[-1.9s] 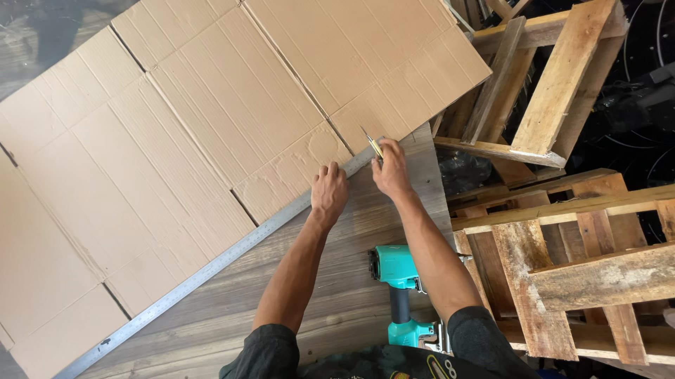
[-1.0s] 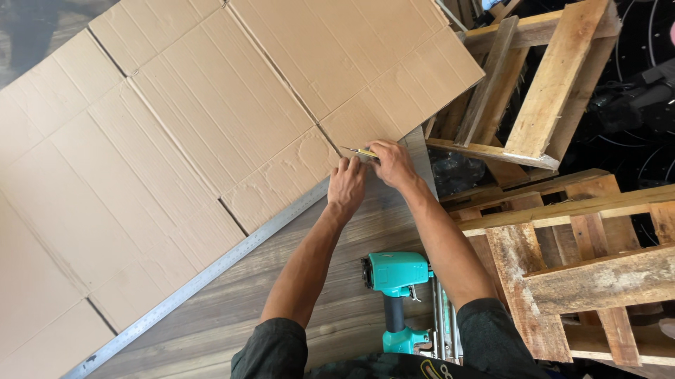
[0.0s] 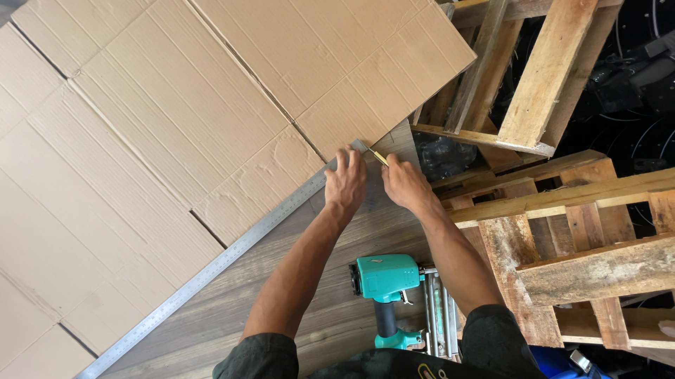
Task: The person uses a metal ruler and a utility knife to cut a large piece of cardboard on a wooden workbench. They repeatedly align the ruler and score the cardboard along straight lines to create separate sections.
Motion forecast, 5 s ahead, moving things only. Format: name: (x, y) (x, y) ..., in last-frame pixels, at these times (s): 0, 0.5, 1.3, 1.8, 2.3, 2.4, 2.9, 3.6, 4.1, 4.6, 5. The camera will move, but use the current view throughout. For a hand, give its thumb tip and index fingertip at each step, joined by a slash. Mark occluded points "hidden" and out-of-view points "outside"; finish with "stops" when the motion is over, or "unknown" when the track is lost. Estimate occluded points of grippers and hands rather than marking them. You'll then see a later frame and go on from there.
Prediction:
long metal ruler: (224, 259) (224, 261) (224, 261) (226, 258) (226, 259) (225, 260) (224, 260) (215, 269) (196, 291) (170, 327) (170, 326)
yellow utility knife: (382, 159) (379, 158) (377, 155) (382, 159) (387, 165) (387, 166) (389, 169) (391, 174) (349, 195) (284, 243) (254, 263)
left hand: (352, 179)/(357, 155) (354, 179)/(357, 156) (368, 181)/(358, 155) (370, 183)/(358, 155) (371, 183)/(360, 156) (371, 183)/(360, 156) (372, 182)/(359, 154) (326, 194)/(320, 174) (290, 225)/(279, 212) (267, 262)/(249, 253) (237, 290)/(219, 284)
right hand: (384, 168)/(389, 171) (381, 167)/(386, 170) (384, 166)/(388, 167) (386, 170)/(391, 171) (393, 175)/(397, 177) (392, 176)/(396, 178) (392, 178)/(398, 180) (388, 187)/(396, 185) (347, 209)/(351, 200) (291, 257)/(283, 231) (258, 281)/(251, 255)

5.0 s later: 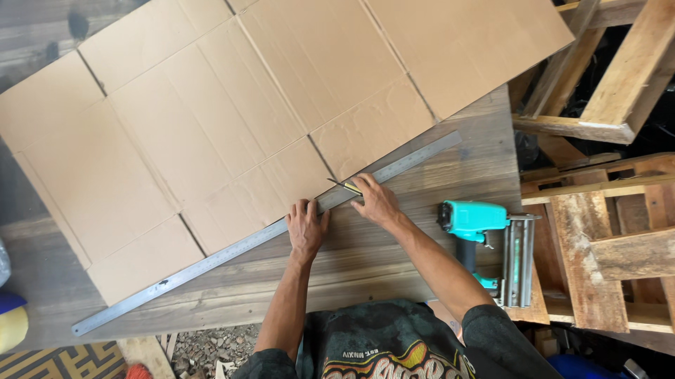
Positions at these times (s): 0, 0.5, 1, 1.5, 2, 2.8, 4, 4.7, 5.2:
long metal ruler: (272, 231) (267, 238) (268, 240) (267, 242) (265, 242) (266, 241) (263, 242) stops
yellow utility knife: (352, 188) (302, 210) (300, 214) (304, 216) (303, 216) (303, 215) (303, 215) (301, 215) (312, 205)
left hand: (329, 214)/(315, 205) (282, 241)/(267, 237) (274, 247)/(256, 243) (276, 246)/(259, 243) (274, 246)/(259, 243) (274, 244)/(260, 241) (274, 245)/(259, 242) (273, 244)/(260, 242) (281, 244)/(271, 245)
right hand: (353, 205)/(350, 181) (305, 230)/(305, 211) (303, 233)/(304, 215) (302, 233)/(306, 217) (301, 234)/(306, 218) (301, 234)/(306, 219) (300, 233)/(305, 218) (299, 234)/(304, 219) (294, 220)/(310, 201)

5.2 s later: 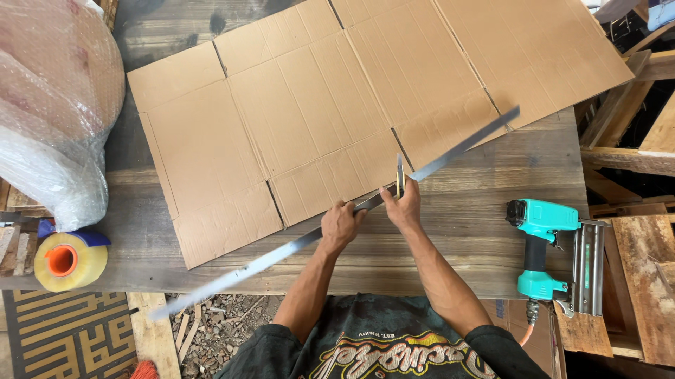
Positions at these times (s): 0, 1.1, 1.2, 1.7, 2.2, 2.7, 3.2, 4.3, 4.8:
long metal ruler: (348, 214) (371, 190) (371, 188) (377, 193) (394, 229) (393, 239) (339, 231) (313, 246) (334, 258)
yellow utility knife: (400, 180) (390, 172) (390, 170) (397, 166) (416, 207) (405, 232) (350, 230) (297, 224) (317, 236)
large flattened cardboard box: (371, 79) (371, 79) (371, 79) (371, 79) (371, 79) (371, 79) (371, 79) (280, 129) (273, 152)
left hand: (366, 213)/(353, 214) (374, 198)/(367, 187) (374, 195)/(367, 191) (378, 199)/(372, 206) (401, 247)/(382, 256) (388, 266)/(382, 243) (342, 257)/(335, 250) (222, 233)/(193, 234) (272, 242)/(254, 242)
right hand: (381, 191)/(397, 178) (383, 179)/(387, 170) (380, 179)/(385, 171) (391, 173)/(392, 162) (404, 211)/(407, 206) (391, 236)/(396, 238) (338, 232)/(340, 234) (291, 229)/(290, 222) (315, 241)/(315, 236)

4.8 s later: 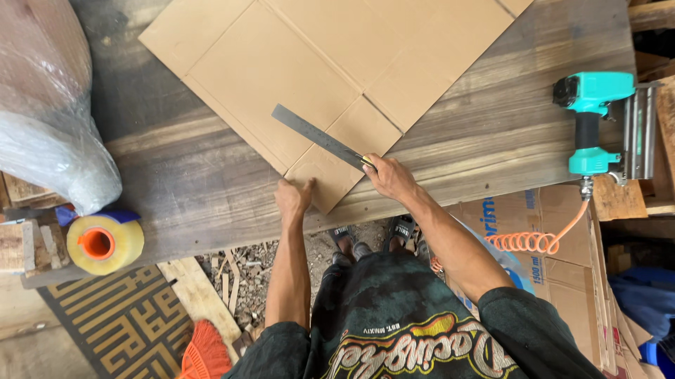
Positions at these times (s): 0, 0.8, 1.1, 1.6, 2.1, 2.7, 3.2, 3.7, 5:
long metal ruler: (390, 181) (388, 218) (389, 232) (392, 238) (395, 246) (397, 247) (392, 245) stops
yellow utility knife: (367, 162) (368, 201) (368, 207) (359, 178) (362, 183) (363, 194) (364, 190) stops
large flattened cardboard box: (337, 55) (326, 126) stops
left hand: (313, 181)/(293, 187) (317, 159)/(292, 141) (325, 165)/(305, 146) (335, 179)/(316, 160) (349, 196)/(327, 174) (350, 197)/(328, 177) (354, 203)/(329, 179) stops
right hand: (367, 167)/(364, 163) (370, 210)/(378, 211) (373, 215)/(380, 218) (352, 192)/(355, 182) (353, 196)/(352, 181) (356, 215)/(357, 189) (358, 209)/(359, 189) stops

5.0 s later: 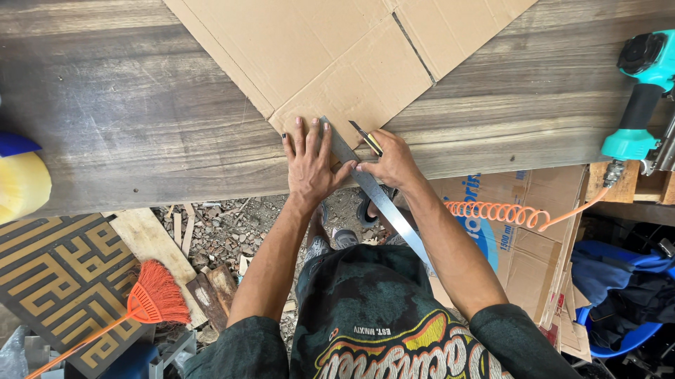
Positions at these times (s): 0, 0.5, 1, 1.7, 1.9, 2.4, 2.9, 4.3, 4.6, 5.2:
right hand: (359, 167)/(358, 143) (361, 167)/(359, 142) (360, 167)/(360, 144) (359, 166)/(359, 143) (359, 166)/(359, 143) (359, 168)/(359, 143) (359, 167)/(359, 145) (358, 164)/(356, 157) (358, 163)/(356, 155) (358, 163)/(356, 151)

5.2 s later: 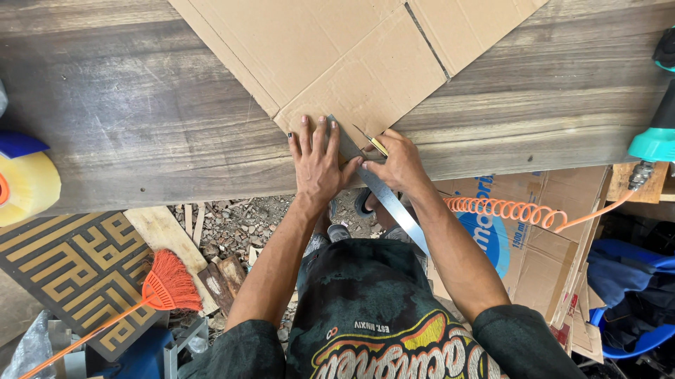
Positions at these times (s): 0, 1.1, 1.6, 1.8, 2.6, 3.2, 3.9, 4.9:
yellow utility knife: (378, 145) (356, 136) (353, 137) (353, 138) (358, 138) (393, 76) (388, 72) (378, 152)
right hand: (366, 163)/(366, 150) (354, 142)/(357, 134) (352, 144)/(356, 139) (353, 144)/(357, 141) (359, 147)/(359, 143) (358, 100)/(356, 93) (353, 103)/(353, 95) (362, 172)/(376, 141)

